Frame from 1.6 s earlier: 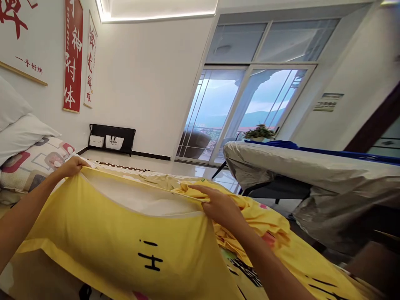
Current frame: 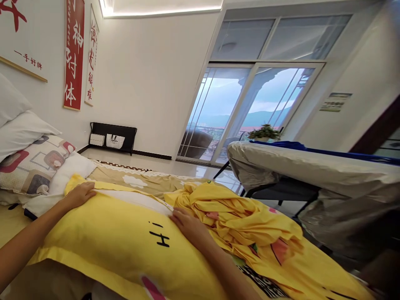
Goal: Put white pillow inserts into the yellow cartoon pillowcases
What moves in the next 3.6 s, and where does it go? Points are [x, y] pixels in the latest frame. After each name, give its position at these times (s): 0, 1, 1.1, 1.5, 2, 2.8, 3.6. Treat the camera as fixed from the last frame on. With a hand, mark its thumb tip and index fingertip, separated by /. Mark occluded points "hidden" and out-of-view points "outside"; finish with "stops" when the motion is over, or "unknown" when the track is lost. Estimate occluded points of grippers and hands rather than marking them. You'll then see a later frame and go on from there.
pillow in yellow cartoon pillowcase: [122, 235] [121, 264] [122, 264] [126, 231] [117, 253] [122, 240] [117, 250]
left hand: [94, 194]/[93, 194] [89, 192]/[80, 189] [89, 189]/[76, 190] [89, 178]/[78, 180] [79, 207]/[76, 206] [92, 191]/[92, 191] [90, 204]/[97, 192]
right hand: [172, 215]/[173, 222] [179, 219]/[189, 227] [180, 221]/[191, 234] [180, 201]/[189, 208] [170, 232]/[173, 239] [161, 203]/[162, 205] [161, 223]/[160, 211]

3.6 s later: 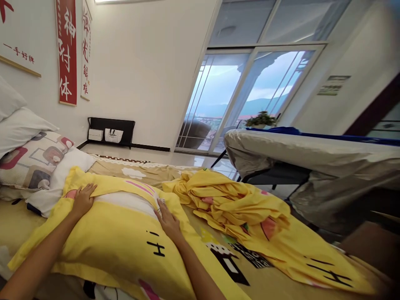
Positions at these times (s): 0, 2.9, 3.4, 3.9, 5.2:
pillow in yellow cartoon pillowcase: [119, 233] [123, 237] [140, 233] [131, 233] [132, 236]
left hand: [92, 193]/[98, 183] [59, 202]/[58, 207] unknown
right hand: [159, 207]/[159, 197] [221, 275]/[213, 269] [210, 217]/[206, 224] [230, 237]/[224, 238] [237, 278]/[230, 257]

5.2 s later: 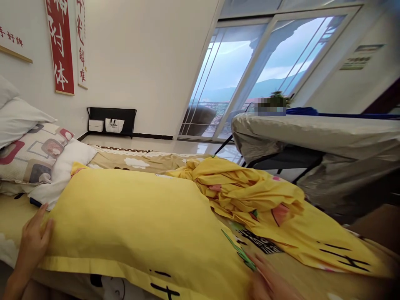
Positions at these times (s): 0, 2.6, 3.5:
pillow in yellow cartoon pillowcase: [138, 229] [129, 208] [130, 216]
left hand: [52, 220]/[49, 203] [101, 163]/[102, 161] [91, 182]/[89, 176]

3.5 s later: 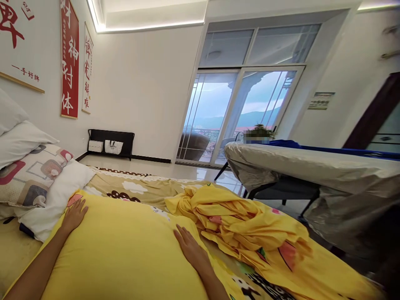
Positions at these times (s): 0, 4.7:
left hand: [86, 206]/[85, 200] [101, 244]/[105, 234]
right hand: [177, 232]/[177, 225] [281, 183]/[266, 173]

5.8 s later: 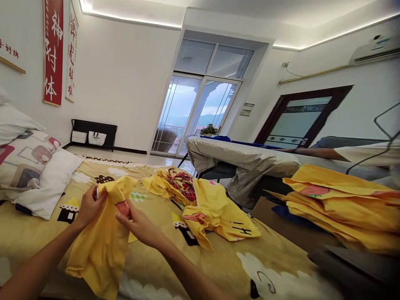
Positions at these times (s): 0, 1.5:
yellow carrot-print pillowcase: [103, 233] [129, 193]
left hand: [108, 192]/[104, 193] [83, 162]/[81, 166]
right hand: [119, 209]/[116, 199] [165, 155]/[161, 157]

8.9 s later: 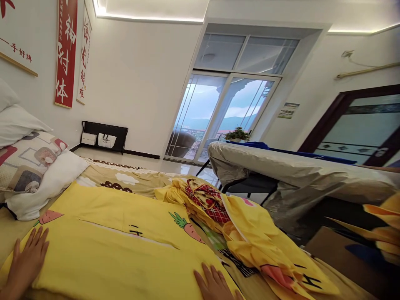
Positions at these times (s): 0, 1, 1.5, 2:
yellow carrot-print pillowcase: [119, 246] [118, 225] [118, 223] [121, 220]
left hand: [42, 244]/[45, 230] [114, 211]/[116, 204] [79, 189]/[77, 184] [76, 188]/[78, 184]
right hand: [202, 276]/[204, 267] [121, 211]/[121, 205] [174, 215]/[177, 210] unknown

